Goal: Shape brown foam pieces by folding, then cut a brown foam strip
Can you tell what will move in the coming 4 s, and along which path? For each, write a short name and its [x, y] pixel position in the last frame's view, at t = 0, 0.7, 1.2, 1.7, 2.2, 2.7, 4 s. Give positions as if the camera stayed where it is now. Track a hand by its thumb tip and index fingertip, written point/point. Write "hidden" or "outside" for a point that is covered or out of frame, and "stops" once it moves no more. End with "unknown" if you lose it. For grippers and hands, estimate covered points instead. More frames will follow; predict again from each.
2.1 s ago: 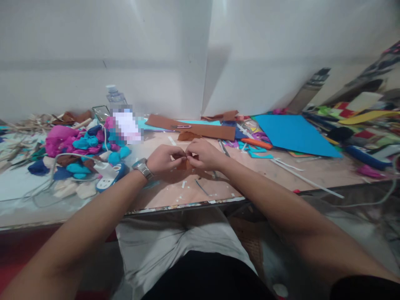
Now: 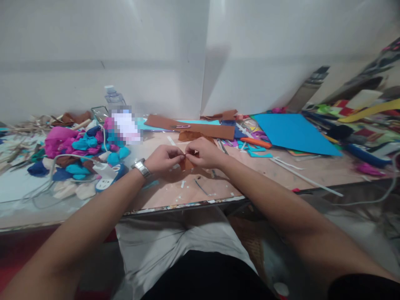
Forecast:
left hand: [184, 158]/[184, 162] [186, 154]/[184, 158] [186, 153]/[183, 157] [184, 152]/[183, 154] [183, 152]/[183, 153] [184, 151]/[184, 151] [184, 153]/[185, 155]
right hand: [187, 156]/[190, 158] [187, 155]/[185, 156] [186, 155]/[184, 155] [186, 151]/[185, 152] [186, 150]/[185, 151] [187, 149]/[186, 151] [188, 151]/[189, 153]

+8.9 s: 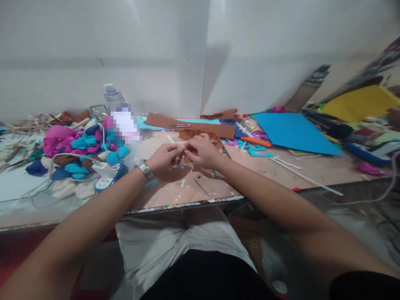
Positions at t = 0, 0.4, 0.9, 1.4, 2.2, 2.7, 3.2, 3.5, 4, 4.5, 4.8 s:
left hand: [186, 148]/[180, 158] [187, 149]/[182, 156] [183, 148]/[181, 151] [182, 146]/[182, 147] [184, 147]/[184, 147] [185, 148]/[183, 149] [185, 147]/[182, 149] [185, 147]/[182, 151] [185, 147]/[183, 150] [186, 148]/[186, 147] [186, 146]/[185, 147]

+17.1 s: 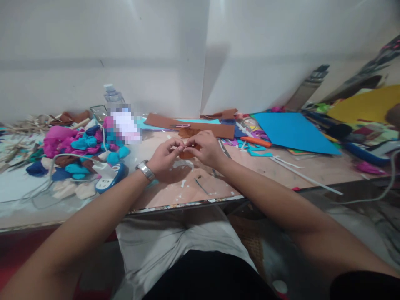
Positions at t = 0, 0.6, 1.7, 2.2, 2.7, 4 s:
left hand: [186, 147]/[184, 150] [185, 148]/[184, 150] [185, 157]/[185, 151] [188, 155]/[186, 145] [183, 149]/[184, 147] [185, 149]/[184, 151]

